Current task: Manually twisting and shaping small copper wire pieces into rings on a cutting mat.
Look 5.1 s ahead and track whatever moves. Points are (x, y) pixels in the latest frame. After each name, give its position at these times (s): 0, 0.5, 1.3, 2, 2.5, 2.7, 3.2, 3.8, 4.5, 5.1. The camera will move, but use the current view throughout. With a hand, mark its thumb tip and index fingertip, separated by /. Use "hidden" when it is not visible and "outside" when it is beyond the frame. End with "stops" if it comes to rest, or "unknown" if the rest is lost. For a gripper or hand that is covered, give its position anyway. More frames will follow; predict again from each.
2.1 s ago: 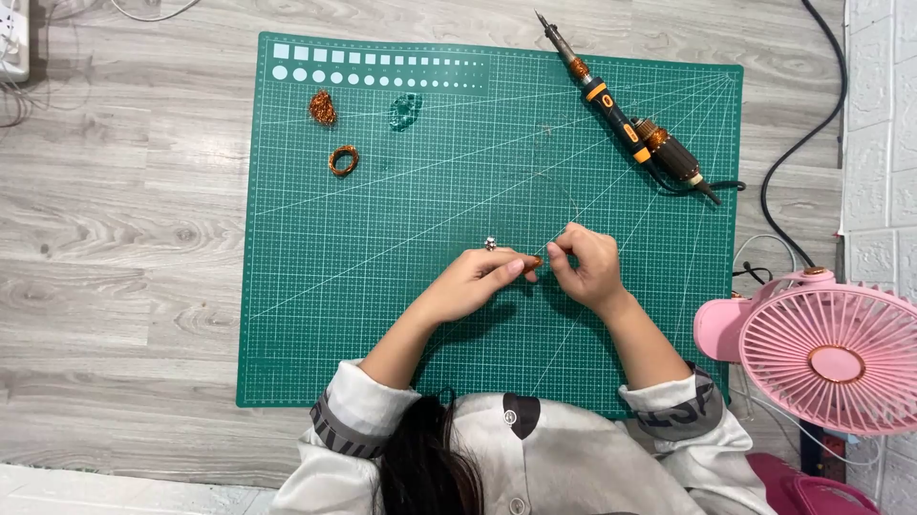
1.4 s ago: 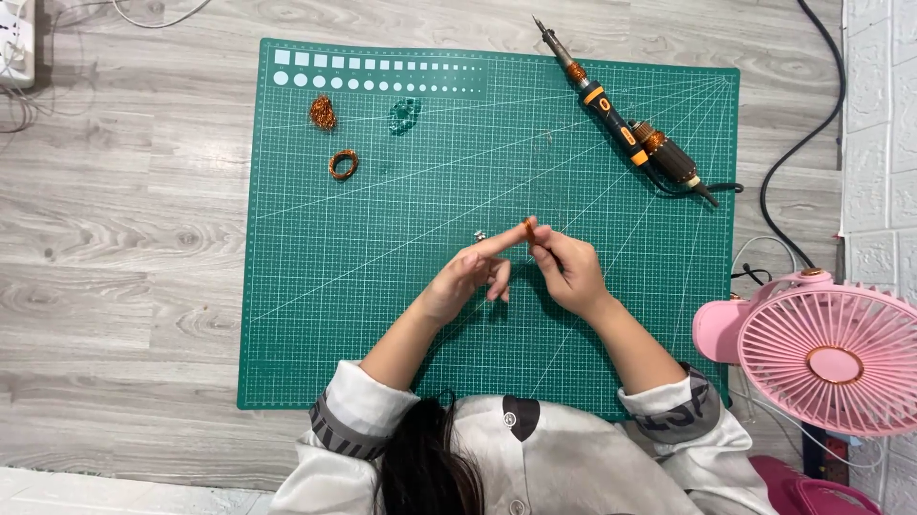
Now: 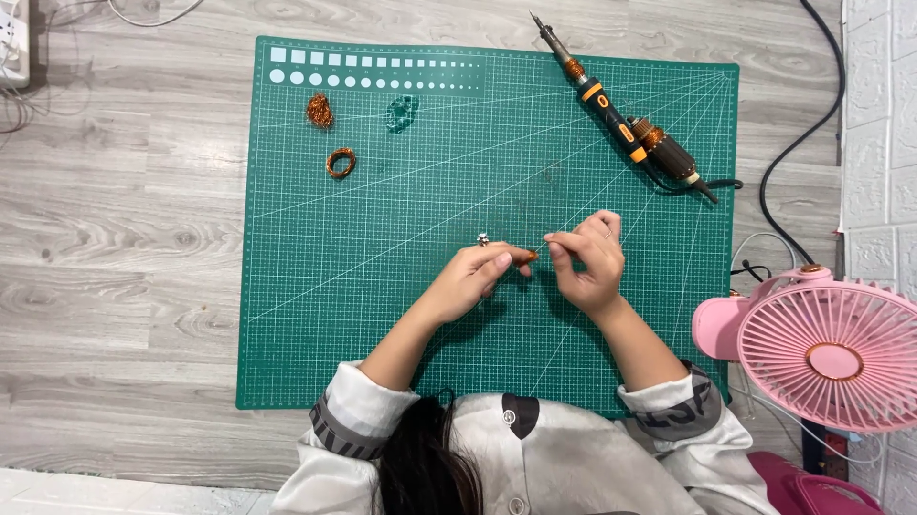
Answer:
small copper wire coil: (530, 257) (533, 240) (525, 245) (501, 274) (493, 280) (487, 283) (247, 248) (405, 207) (528, 277) (520, 257)
left hand: (506, 256)/(531, 259) (487, 256)/(526, 241) (521, 272)/(529, 245) (496, 278)/(503, 279) (490, 286)/(493, 290) (482, 286)/(486, 292) (234, 253)/(241, 271) (396, 209)/(403, 226) (520, 287)/(528, 281) (520, 268)/(527, 251)
right hand: (552, 238)/(544, 235) (534, 240)/(529, 241) (538, 249)/(529, 246) (549, 234)/(526, 215) (583, 231)/(552, 188) (641, 187)/(614, 175) (672, 181)/(653, 193) (545, 255)/(519, 283) (537, 263)/(529, 238) (526, 257)/(514, 261)

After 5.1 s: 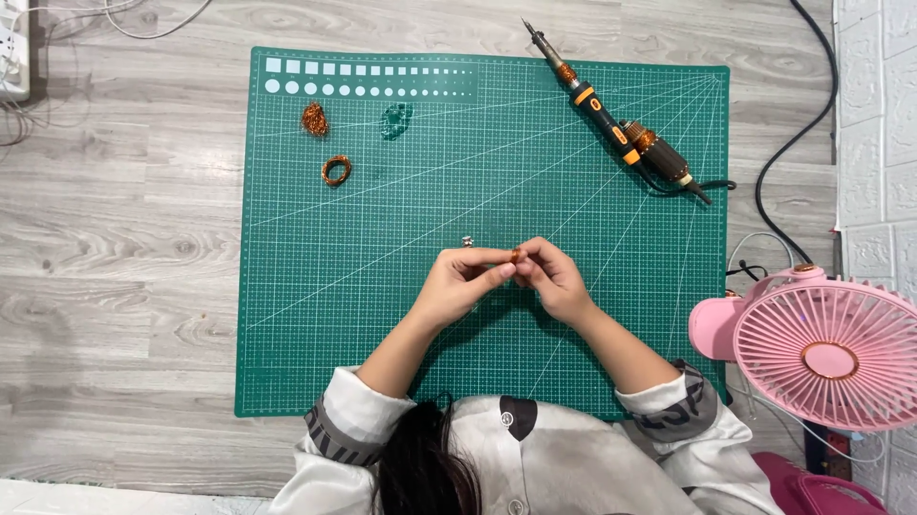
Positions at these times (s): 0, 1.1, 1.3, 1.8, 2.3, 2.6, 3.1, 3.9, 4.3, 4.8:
small copper wire coil: (516, 257) (509, 223) (514, 233) (523, 270) (517, 239) (511, 223) (493, 227) (416, 209) (449, 217) (503, 251)
left hand: (515, 268)/(522, 252) (512, 273)/(512, 221) (519, 277)/(519, 232) (497, 265)/(523, 269) (478, 261)/(517, 234) (518, 284)/(515, 221) (506, 262)/(499, 228) (406, 209)/(417, 208) (446, 217)/(457, 218) (495, 249)/(505, 253)
right hand: (522, 258)/(510, 262) (520, 255)/(515, 252) (520, 255)/(519, 252) (533, 248)/(531, 246) (532, 247)/(524, 246) (528, 248)/(515, 240) (532, 244)/(524, 242) (607, 197)/(595, 217) (586, 251)/(607, 202) (529, 270)/(514, 239)

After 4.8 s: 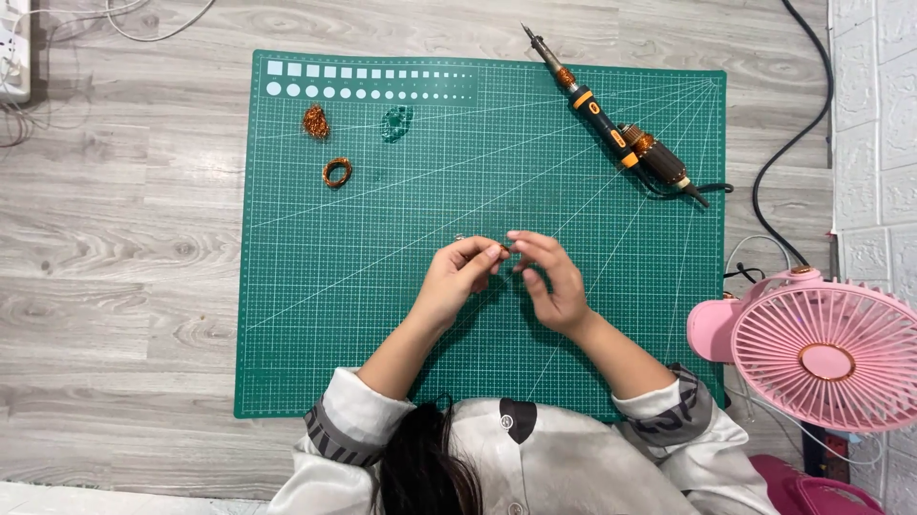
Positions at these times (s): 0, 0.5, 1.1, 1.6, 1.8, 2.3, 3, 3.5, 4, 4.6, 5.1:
small copper wire coil: (503, 252) (519, 262) (518, 234) (515, 235) (514, 250) (513, 262) stops
left hand: (494, 249)/(504, 254) (509, 262)/(520, 262) (510, 264)/(520, 229) (504, 268)/(516, 235) (507, 268)/(521, 248) (504, 268)/(513, 271) (504, 265)/(513, 271) (504, 265)/(511, 269) (508, 273)/(515, 270) (506, 267)/(510, 262) (506, 274)/(512, 271)
right hand: (528, 270)/(514, 240) (525, 255)/(520, 246) (517, 250)/(516, 248) (524, 245)/(523, 245) (521, 245)/(521, 245) (519, 255)/(514, 256) (515, 262)/(510, 260) (515, 262)/(513, 260) (517, 265)/(513, 265) (507, 272)/(506, 250) (509, 273)/(512, 263)

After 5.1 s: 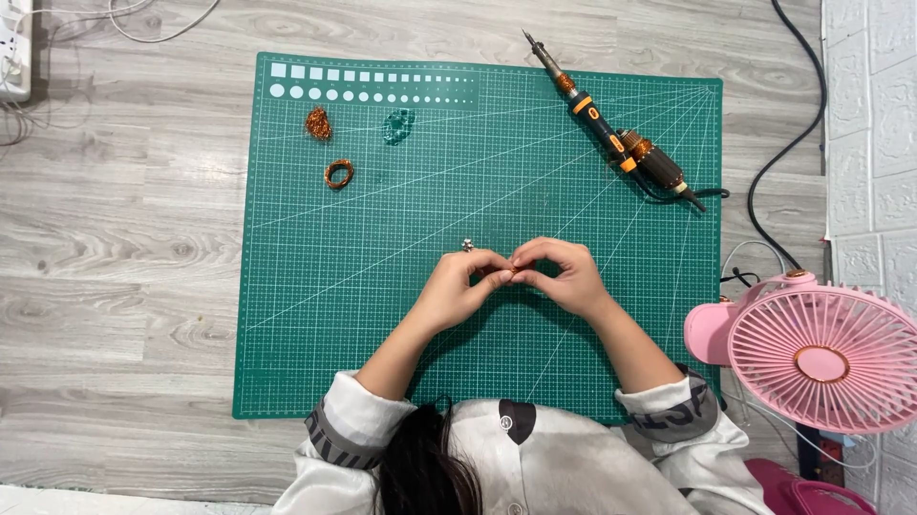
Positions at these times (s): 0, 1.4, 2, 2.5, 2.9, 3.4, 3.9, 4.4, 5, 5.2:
left hand: (508, 276)/(513, 273) (511, 288)/(517, 284) (518, 275)/(519, 261) (515, 264)/(516, 242) (508, 260)/(510, 248) stops
right hand: (511, 276)/(513, 266) (514, 288)/(523, 282) (522, 267)/(530, 263) (519, 255)/(527, 254) (517, 254)/(525, 251) (523, 249)/(522, 250) (518, 254)/(508, 252) (515, 256)/(510, 246) (516, 255)/(508, 254) (519, 253)/(514, 263)

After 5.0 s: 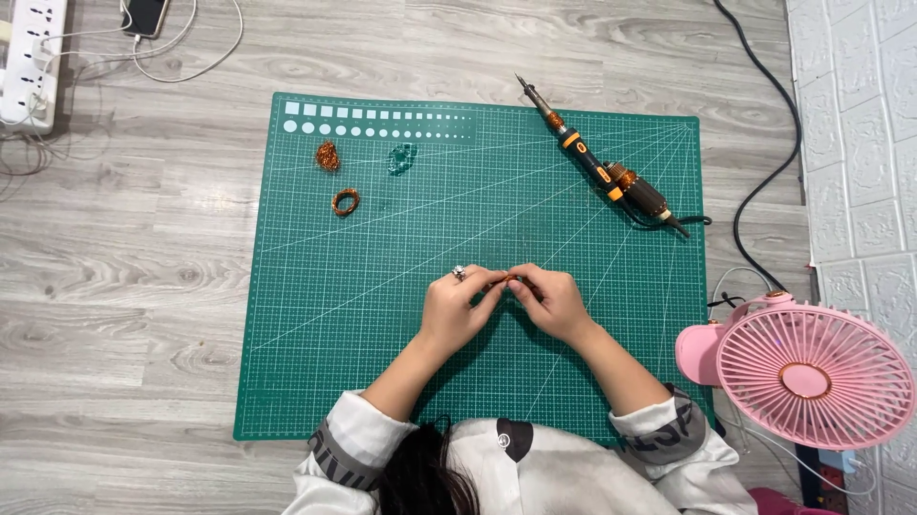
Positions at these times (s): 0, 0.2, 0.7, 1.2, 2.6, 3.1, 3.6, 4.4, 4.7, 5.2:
left hand: (500, 283)/(504, 276) (502, 283)/(505, 276) (499, 286)/(501, 280) (496, 282)/(502, 277) (507, 274)/(505, 263) (505, 277)/(494, 286) (503, 281)/(490, 285) (500, 281)/(486, 294) (500, 290)/(489, 301) (501, 289)/(489, 302)
right hand: (511, 280)/(504, 279) (514, 278)/(510, 289) (508, 281)/(514, 295) (507, 284)/(510, 293) (519, 274)/(515, 281) (515, 277)/(512, 287) (515, 277)/(511, 288) (511, 295)/(511, 286) (513, 304)/(511, 297) (510, 297)/(512, 294)

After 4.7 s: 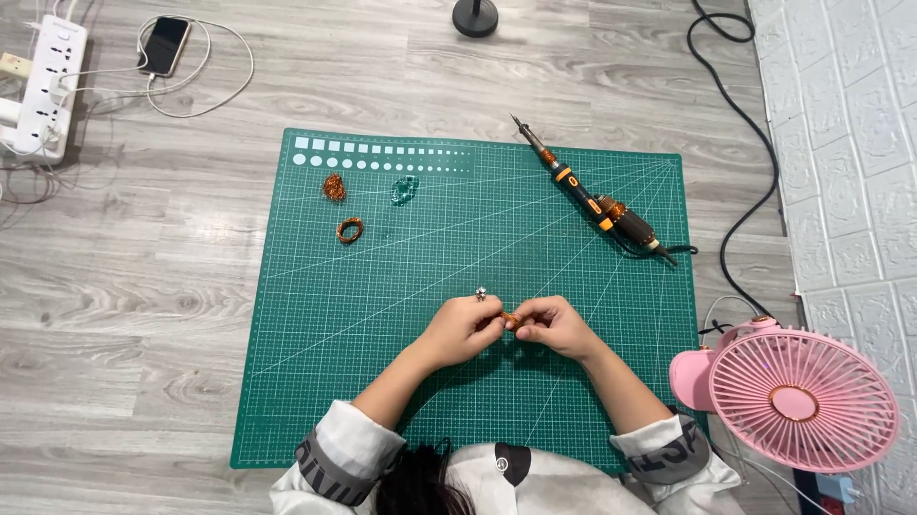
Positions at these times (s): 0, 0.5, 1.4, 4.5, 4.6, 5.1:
small copper wire coil: (509, 318) (510, 319) (515, 304) (510, 302) (510, 297) (513, 293)
left hand: (500, 319)/(490, 331) (502, 318)/(490, 332) (512, 312)/(492, 306) outside (546, 432)/(551, 443) (531, 388)/(522, 360)
right hand: (512, 335)/(511, 328) (509, 328)/(511, 325) (521, 304)/(518, 310) (521, 300)/(517, 305) (518, 298)/(515, 303) (518, 292)/(515, 298)

